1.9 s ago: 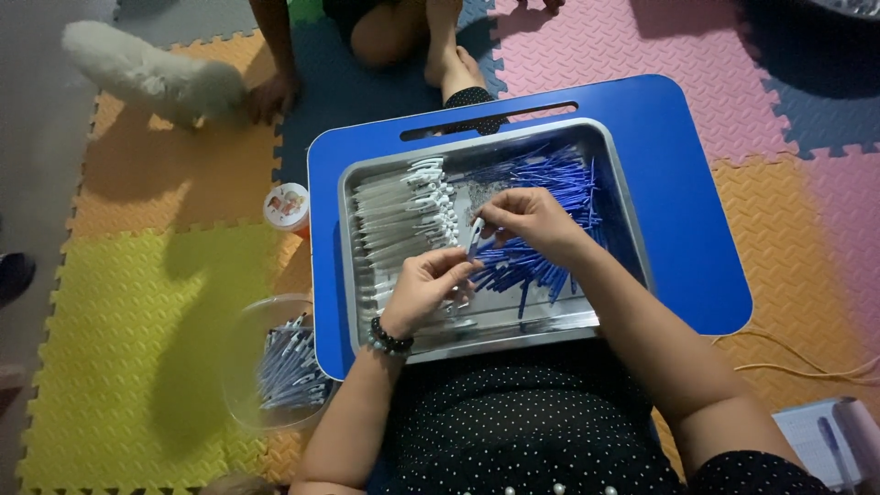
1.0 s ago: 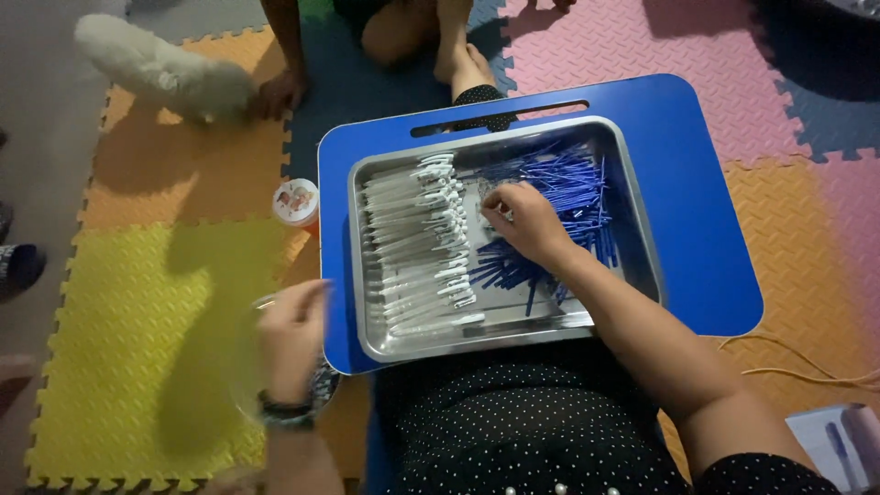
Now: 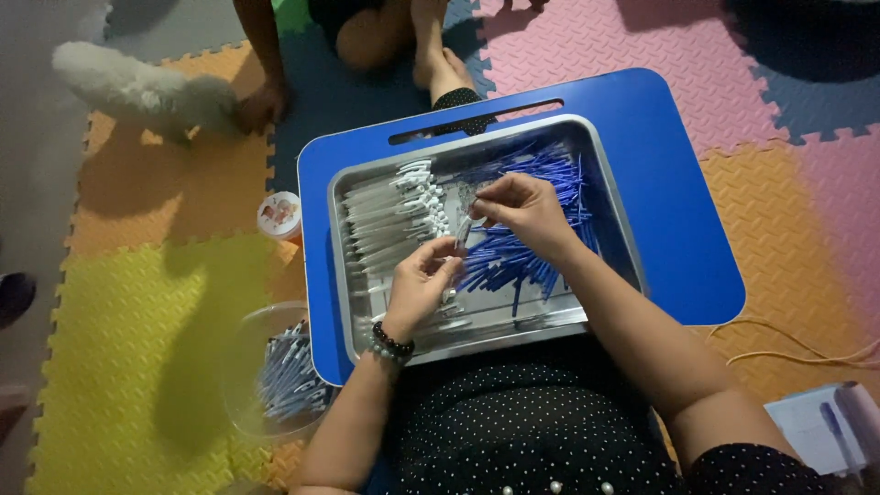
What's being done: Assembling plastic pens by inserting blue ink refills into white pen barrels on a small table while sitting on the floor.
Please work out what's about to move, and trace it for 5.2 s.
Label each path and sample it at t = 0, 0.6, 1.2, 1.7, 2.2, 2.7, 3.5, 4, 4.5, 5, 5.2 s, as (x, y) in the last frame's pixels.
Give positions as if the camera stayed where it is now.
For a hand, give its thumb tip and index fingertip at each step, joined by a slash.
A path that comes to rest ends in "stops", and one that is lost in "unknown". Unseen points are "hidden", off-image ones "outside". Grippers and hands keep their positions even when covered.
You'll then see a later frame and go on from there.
white pen barrel: (459, 245) (444, 248) (441, 246) (444, 244) (449, 249) (458, 255) stops
right hand: (476, 206)/(479, 194) (504, 222)/(503, 216) (497, 248)/(506, 252) (506, 237)/(506, 230) (519, 215)/(511, 210) (486, 213)/(479, 211) (500, 225)/(496, 219) (491, 227)/(493, 207) (496, 218)/(495, 207) (491, 222)/(488, 215) (487, 226)/(484, 225)

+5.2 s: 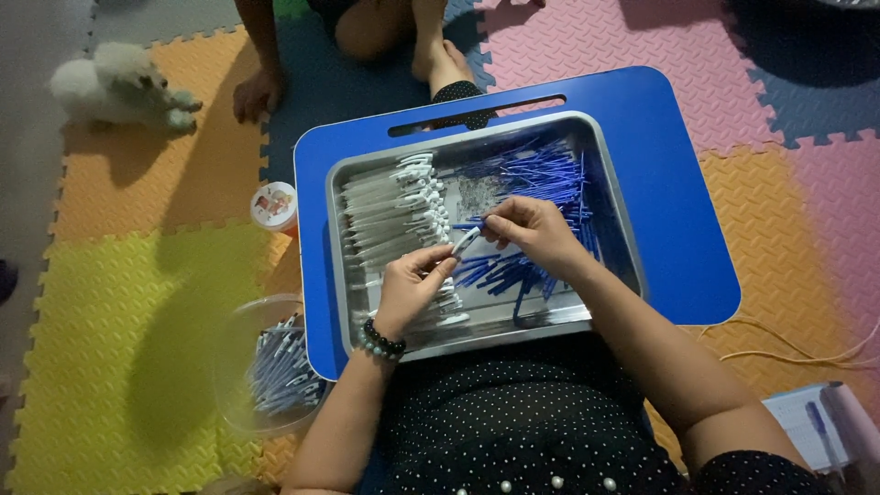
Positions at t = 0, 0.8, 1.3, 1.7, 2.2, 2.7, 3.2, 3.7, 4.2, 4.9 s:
white pen barrel: (459, 247) (461, 246) (434, 237) (246, 329) hidden hidden hidden hidden hidden hidden
white pen barrel: hidden hidden hidden hidden hidden (423, 266) (456, 248) stops
left hand: (453, 261)/(451, 247) (451, 262)/(456, 248) (430, 251)/(431, 230) (243, 350)/(243, 336) (385, 310)/(391, 295) (418, 278)/(424, 262) (453, 259)/(455, 245) stops
right hand: (490, 221)/(486, 219) (486, 230)/(488, 235) (492, 213)/(485, 204) (464, 219)/(468, 216) (454, 239)/(456, 224) (480, 222)/(482, 217) (481, 224)/(482, 219) (485, 226)/(484, 222) (483, 229)/(478, 223) (595, 181)/(590, 160)

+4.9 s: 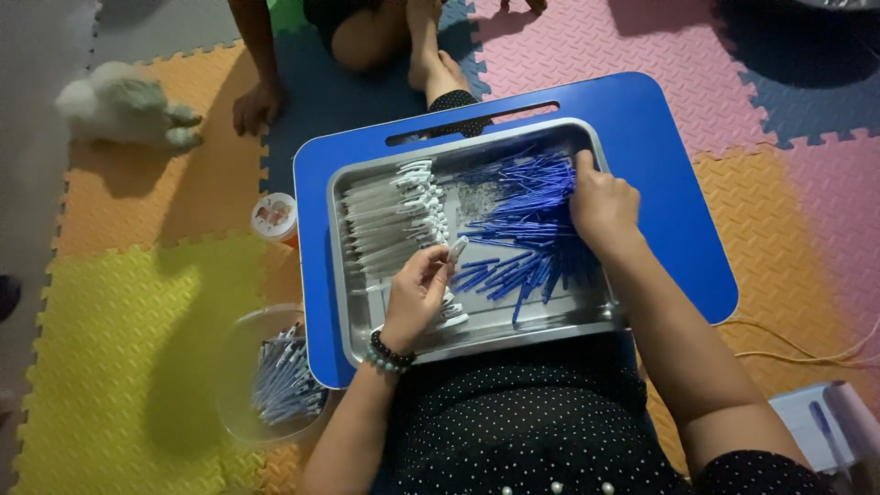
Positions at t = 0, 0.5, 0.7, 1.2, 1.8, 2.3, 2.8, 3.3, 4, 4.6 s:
white pen barrel: (452, 256) (454, 254) (456, 255) (455, 255) (444, 255) (425, 252) (427, 258) (461, 271) (444, 296) (457, 271)
blue ink refill: (557, 188) (516, 174) (497, 193) (489, 199) hidden hidden hidden hidden (524, 185) (504, 197)
left hand: (451, 265)/(453, 253) (455, 265)/(458, 251) (454, 265)/(456, 251) (453, 267)/(457, 251) (442, 261)/(443, 244) (421, 250)/(399, 222) (427, 257)/(389, 215) (462, 282)/(440, 225) (449, 271)/(456, 262) (458, 273)/(455, 248)
right hand: (591, 190)/(586, 169) (507, 197)/(539, 124) (493, 207)/(512, 146) (487, 214)/(501, 159) (496, 224)/(496, 223) (499, 246)/(505, 240) (492, 229)/(494, 228) (468, 240)/(466, 241) (539, 167)/(539, 170) (535, 168)/(535, 160)

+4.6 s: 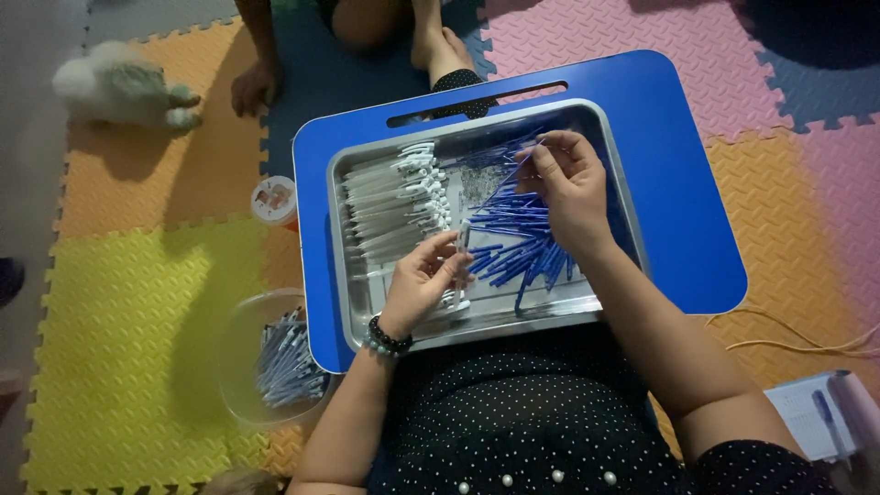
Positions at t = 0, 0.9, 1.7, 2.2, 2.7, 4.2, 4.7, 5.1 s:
white pen barrel: (459, 254) (448, 246) (443, 236) (455, 242) (457, 239) (266, 340) hidden hidden
white pen barrel: hidden hidden hidden hidden hidden hidden (418, 293) (426, 276)
left hand: (461, 256)/(458, 231) (448, 249)/(446, 223) (446, 246)/(444, 228) (456, 252)/(457, 236) (453, 251)/(455, 238) (266, 353)/(266, 342) (412, 293)/(415, 283) (423, 283)/(427, 274)
right hand: (541, 148)/(541, 140) (484, 217)/(481, 213) (480, 207)/(479, 201) (491, 197)/(490, 188) (484, 210)/(481, 206) (482, 237)/(484, 235) (491, 214)/(480, 193) (490, 205)/(483, 195)

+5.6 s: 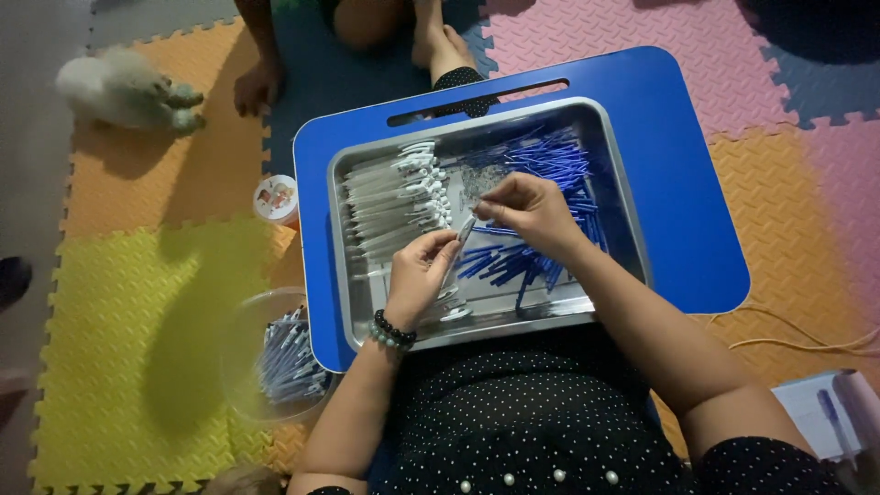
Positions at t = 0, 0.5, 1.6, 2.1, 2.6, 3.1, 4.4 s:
white pen barrel: (459, 237) (453, 237) (445, 233) (447, 235) (453, 245) (448, 242) (440, 244)
left hand: (460, 245)/(461, 239) (451, 242)/(453, 234) (441, 240)/(442, 231) (439, 243)/(443, 232) (446, 256)/(451, 247) (447, 261)/(446, 223) (443, 262)/(445, 217)
right hand: (481, 208)/(484, 198) (486, 215)/(487, 213) (498, 203)/(491, 197) (488, 201)/(480, 175) (484, 260)/(492, 250) (489, 254)/(484, 246) (493, 234)/(484, 225)

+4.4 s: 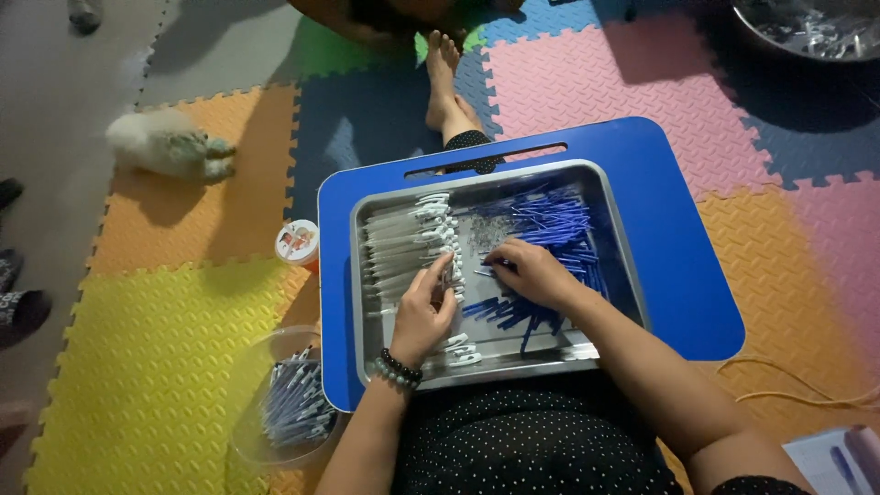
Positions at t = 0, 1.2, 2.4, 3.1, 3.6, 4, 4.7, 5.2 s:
white pen barrel: (447, 278) (465, 289) (470, 286) (469, 280) (478, 265) (480, 265) (481, 267) (262, 351)
left hand: (449, 294)/(452, 252) (463, 308)/(473, 281) (466, 300)/(469, 285) (468, 296)/(469, 279) (459, 290)/(463, 278) (461, 289)/(467, 279) (459, 287)/(465, 276) (264, 386)/(260, 380)
right hand: (496, 269)/(488, 261) (483, 280)/(485, 273) (487, 274)/(477, 252) (486, 270)/(485, 263) (509, 235)/(500, 237) (505, 240)/(500, 246) (504, 238)/(500, 245) (484, 276)/(478, 269)

